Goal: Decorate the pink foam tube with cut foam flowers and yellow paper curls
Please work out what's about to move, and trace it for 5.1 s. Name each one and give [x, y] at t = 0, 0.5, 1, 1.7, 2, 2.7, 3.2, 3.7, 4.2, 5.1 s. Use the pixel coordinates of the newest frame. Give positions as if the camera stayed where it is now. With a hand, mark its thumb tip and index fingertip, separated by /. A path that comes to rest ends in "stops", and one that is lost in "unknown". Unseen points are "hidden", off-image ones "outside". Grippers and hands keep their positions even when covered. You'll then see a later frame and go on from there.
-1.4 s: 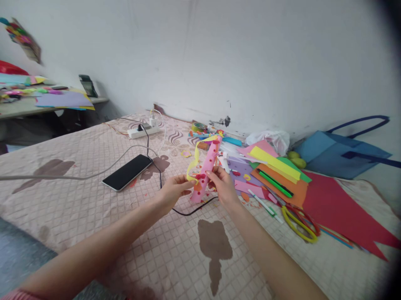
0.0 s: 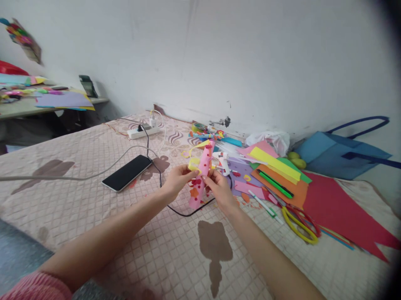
pink foam tube with flowers and yellow curl: [202, 174] [198, 177] [196, 177] [189, 173] [185, 170] stops
white hot glue gun: [222, 159] [222, 159] [222, 159] [222, 159] [220, 154] [201, 164] [196, 163] stops
left hand: [200, 172]/[198, 173] [198, 174]/[197, 174] [196, 174]/[194, 174] [192, 170]/[187, 170] [187, 167]/[183, 167] stops
right hand: [203, 176]/[206, 179] [202, 175]/[204, 179] [200, 177]/[202, 181] [225, 168]/[228, 168] [219, 163]/[223, 166] [205, 178]/[205, 177] [203, 177]/[203, 178] [202, 176]/[200, 175] [202, 176]/[200, 175] [202, 176]/[201, 179]

